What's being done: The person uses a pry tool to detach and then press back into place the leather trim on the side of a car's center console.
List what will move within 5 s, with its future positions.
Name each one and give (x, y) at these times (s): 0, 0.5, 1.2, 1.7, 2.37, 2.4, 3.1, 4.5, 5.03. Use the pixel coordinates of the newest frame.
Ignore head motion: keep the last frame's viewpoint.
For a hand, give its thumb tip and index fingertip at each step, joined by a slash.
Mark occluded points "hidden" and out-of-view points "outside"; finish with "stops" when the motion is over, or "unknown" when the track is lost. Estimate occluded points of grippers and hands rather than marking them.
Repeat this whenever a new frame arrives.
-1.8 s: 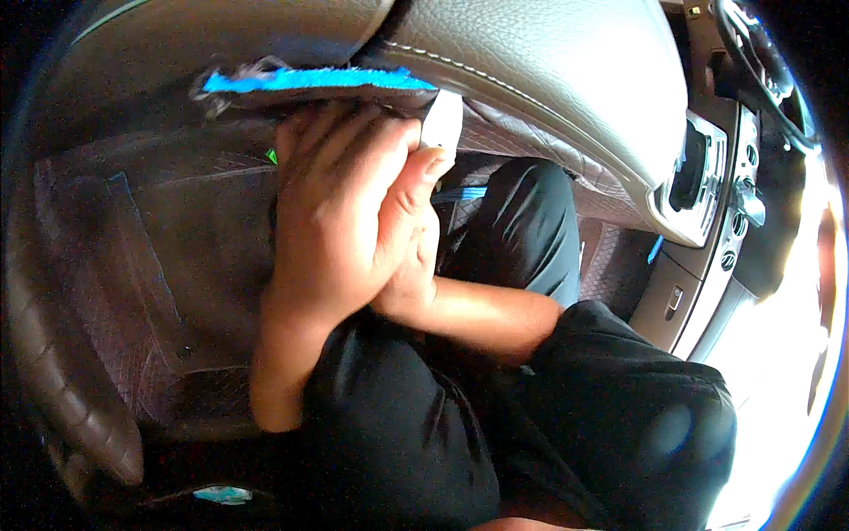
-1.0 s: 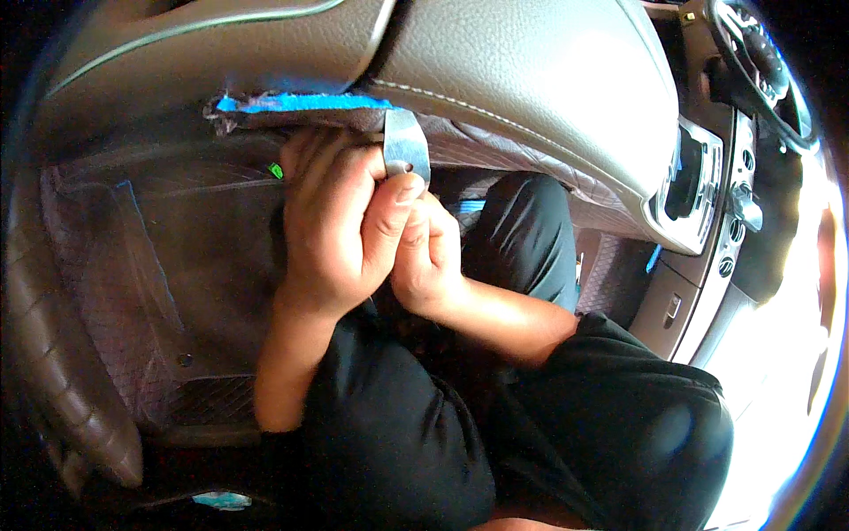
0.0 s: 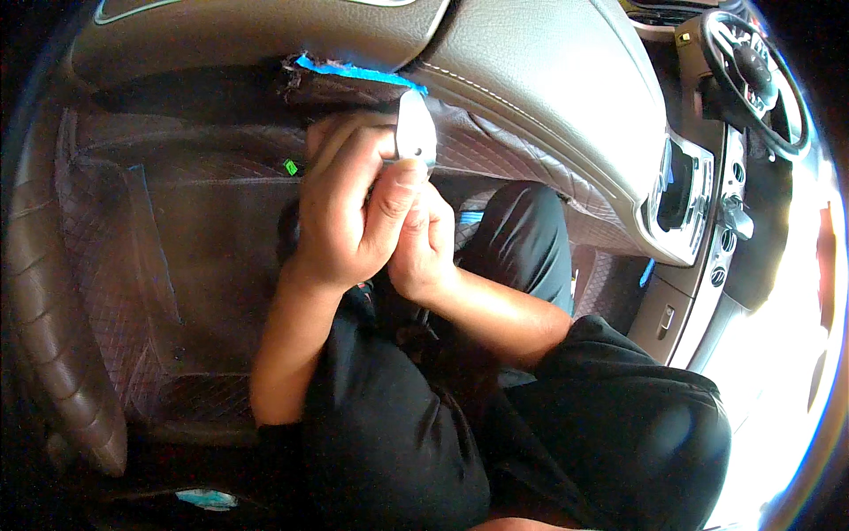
metal pry tool: (417, 138) (404, 149) (422, 146) (426, 146) (403, 139) (404, 139) (403, 131) (445, 136) (458, 141)
brown quilted leather trim with blue edge: (382, 96) (371, 132) (385, 104) (383, 127) (368, 104) (369, 104) (364, 103) (370, 108) (386, 94)
left hand: (417, 165)/(406, 156) (392, 158)/(391, 156) (421, 171)/(412, 163) (406, 165)/(400, 154) (407, 168)/(396, 166) (406, 166)/(395, 164) (399, 150)/(394, 150) (434, 156)/(419, 151) (452, 167)/(440, 156)
right hand: (408, 195)/(366, 195) (384, 196)/(342, 191) (417, 196)/(378, 199) (399, 193)/(365, 182) (396, 187)/(364, 182) (396, 187)/(364, 182) (395, 180)/(359, 172) (416, 191)/(371, 192) (453, 195)/(403, 186)

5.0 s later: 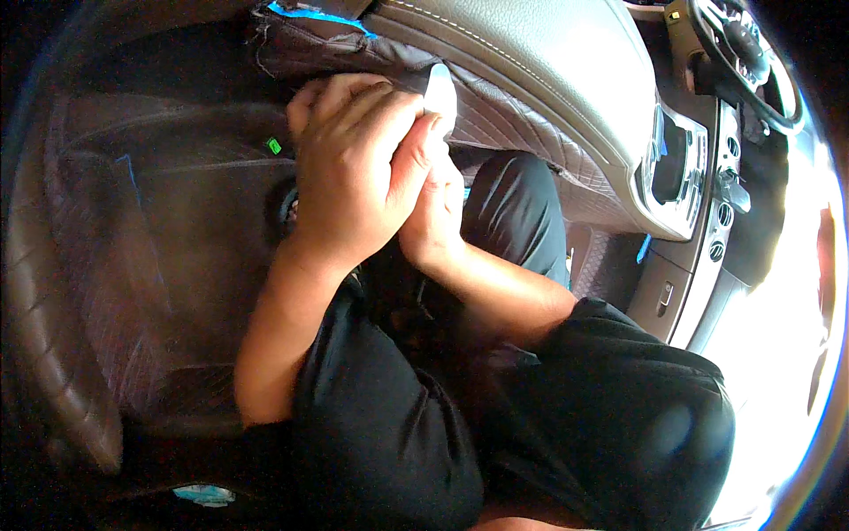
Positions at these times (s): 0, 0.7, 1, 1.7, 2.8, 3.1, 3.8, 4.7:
metal pry tool: (440, 98) (440, 88) (459, 101) (462, 98) (475, 109) (488, 117) (496, 143) (506, 122)
brown quilted leather trim with blue edge: (365, 54) (369, 54) (370, 58) (373, 74) (365, 61) (349, 68) (334, 74) (335, 72)
left hand: (435, 123)/(422, 113) (440, 106)/(419, 99) (456, 122)/(439, 113) (457, 112)/(446, 107) (477, 126)/(460, 126) (484, 138)/(470, 132) (496, 157)/(486, 164) (507, 140)/(493, 145)
right hand: (438, 154)/(386, 149) (431, 136)/(381, 139) (456, 147)/(407, 159) (422, 146)/(382, 158) (457, 156)/(411, 150) (485, 163)/(437, 156) (484, 181)/(445, 189) (447, 175)/(421, 159)

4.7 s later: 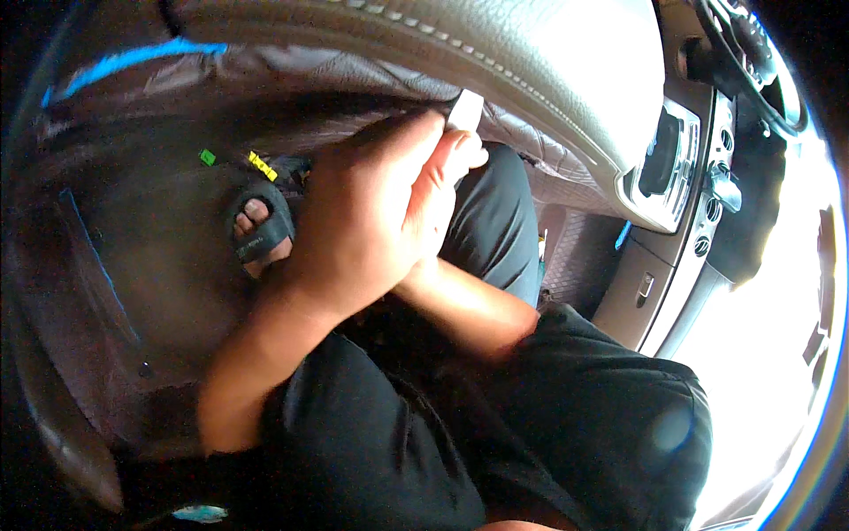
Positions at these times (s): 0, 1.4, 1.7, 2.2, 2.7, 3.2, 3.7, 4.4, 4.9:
metal pry tool: (464, 115) (482, 138) (485, 132) (439, 128) (441, 134) (446, 120) (436, 121) (449, 128) (448, 128)
brown quilted leather trim with blue edge: (239, 77) (224, 90) (212, 92) (230, 84) (241, 104) (247, 83) (256, 86) (238, 87) (232, 85)
left hand: (464, 151)/(444, 157) (478, 171)/(464, 175) (490, 163)/(471, 169) (446, 171)/(419, 189) (438, 160)/(425, 162) (446, 155)/(433, 156) (435, 151)/(422, 158) (453, 166)/(425, 169) (441, 154)/(428, 153)
right hand: (394, 181)/(363, 161) (469, 190)/(411, 169) (445, 179)/(396, 167) (421, 199)/(368, 178) (377, 187)/(337, 172) (384, 175)/(334, 165) (402, 188)/(355, 181) (432, 167)/(374, 168) (443, 180)/(381, 167)

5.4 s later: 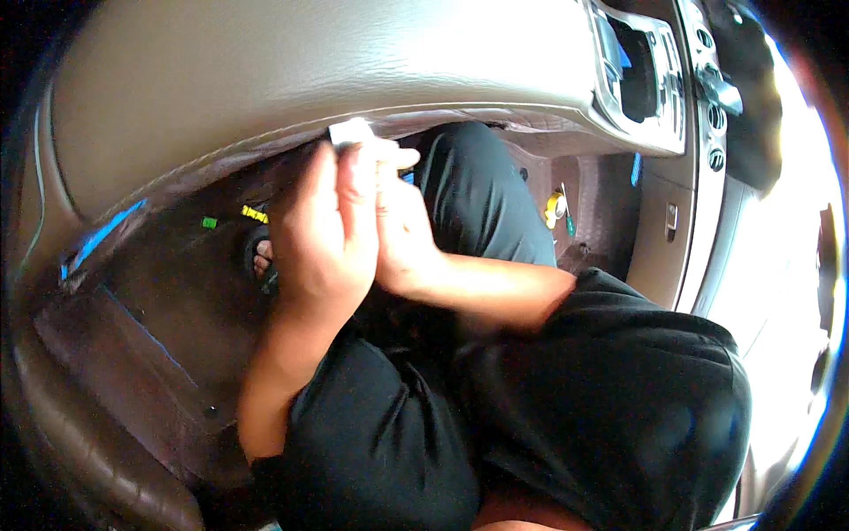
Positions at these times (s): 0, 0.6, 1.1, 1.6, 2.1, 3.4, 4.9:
metal pry tool: (352, 134) (380, 219) (322, 229) (268, 209) (250, 203) (223, 216) (373, 227)
brown quilted leather trim with blue edge: (166, 202) (184, 190) (184, 190) (185, 213) (172, 207) (231, 167) (190, 195)
left hand: (356, 151)/(373, 147) (273, 155)/(302, 141) (122, 267)/(82, 275) (175, 234)/(147, 257) (143, 233)/(115, 243) (203, 225)/(188, 218) (153, 219)/(117, 231)
right hand: (370, 172)/(325, 190) (396, 229)/(392, 268) (332, 250)/(325, 282) (276, 235)/(276, 266) (255, 225)/(265, 257) (236, 240)/(259, 239) (380, 250)/(394, 228)

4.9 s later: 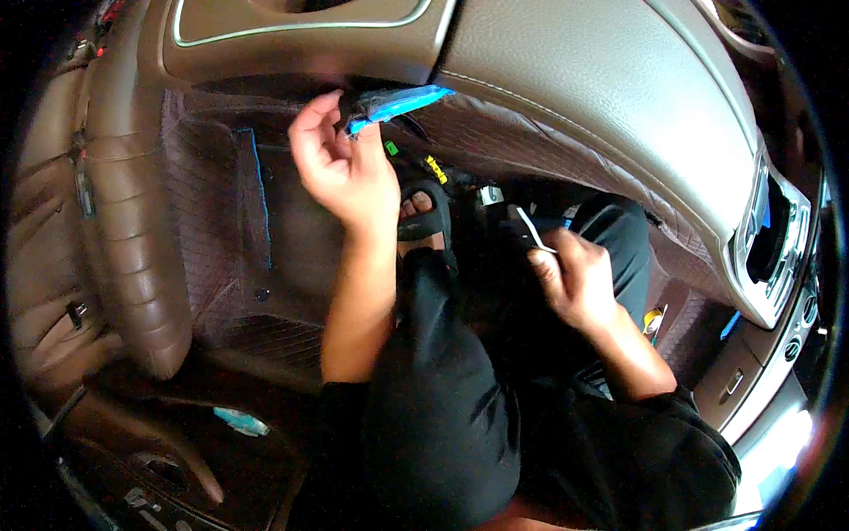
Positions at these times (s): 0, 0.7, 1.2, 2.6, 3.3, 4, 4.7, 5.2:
metal pry tool: (533, 236) (511, 235) (509, 203) (518, 189) (498, 181) (434, 190) (405, 204) (401, 209)
brown quilted leather trim with blue edge: (418, 117) (533, 117) (556, 130) (456, 123) (447, 120) (476, 120) (489, 121) (492, 122)
left hand: (375, 112)/(337, 97) (449, 140)/(429, 139) (473, 147)/(464, 129) (375, 104)/(355, 86) (372, 113)/(356, 99) (418, 149)/(415, 128) (444, 171)/(438, 154) (444, 165)/(425, 179)
right hand: (529, 256)/(546, 248) (498, 256)/(517, 253) (494, 224)/(511, 226) (515, 210)/(505, 203) (491, 207)/(488, 197) (449, 236)/(421, 231) (432, 156)/(385, 184) (438, 163)/(381, 196)

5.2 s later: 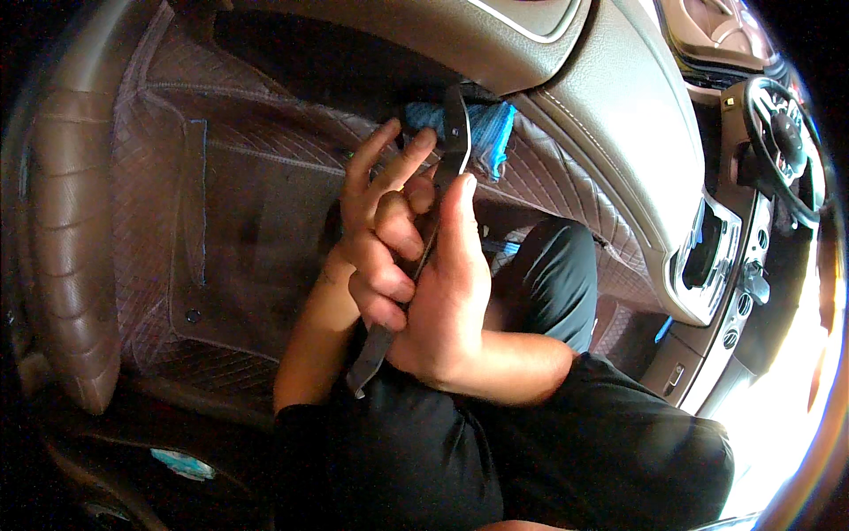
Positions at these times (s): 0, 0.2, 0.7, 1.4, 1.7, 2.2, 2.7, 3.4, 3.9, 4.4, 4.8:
metal pry tool: (432, 219) (431, 211) (467, 116) (467, 156) (445, 302) (501, 193) (512, 180) (509, 178) (492, 177) (469, 148) (454, 137)
brown quilted leather trim with blue edge: (488, 146) (491, 147) (496, 136) (485, 140) (457, 145) (480, 114) (517, 136) (530, 145) (514, 146) (503, 147) (487, 134)
left hand: (440, 182)/(421, 194) (445, 194)/(425, 199) (390, 171)/(396, 150) (401, 141)/(412, 111) (405, 147)/(400, 104) (408, 106)/(400, 112) (452, 117)/(428, 125) (444, 107)/(419, 116) (427, 95)/(401, 100) (495, 171)/(470, 184) (484, 148)/(466, 163)
right hand: (474, 177)/(413, 202) (472, 171)/(410, 193) (486, 116)/(430, 157) (452, 177)/(434, 202) (459, 325)/(447, 322) (511, 226)/(512, 210) (521, 214)/(522, 214) (511, 208)/(531, 218) (490, 206)/(510, 209) (475, 200)/(497, 203) (464, 167)/(488, 171)

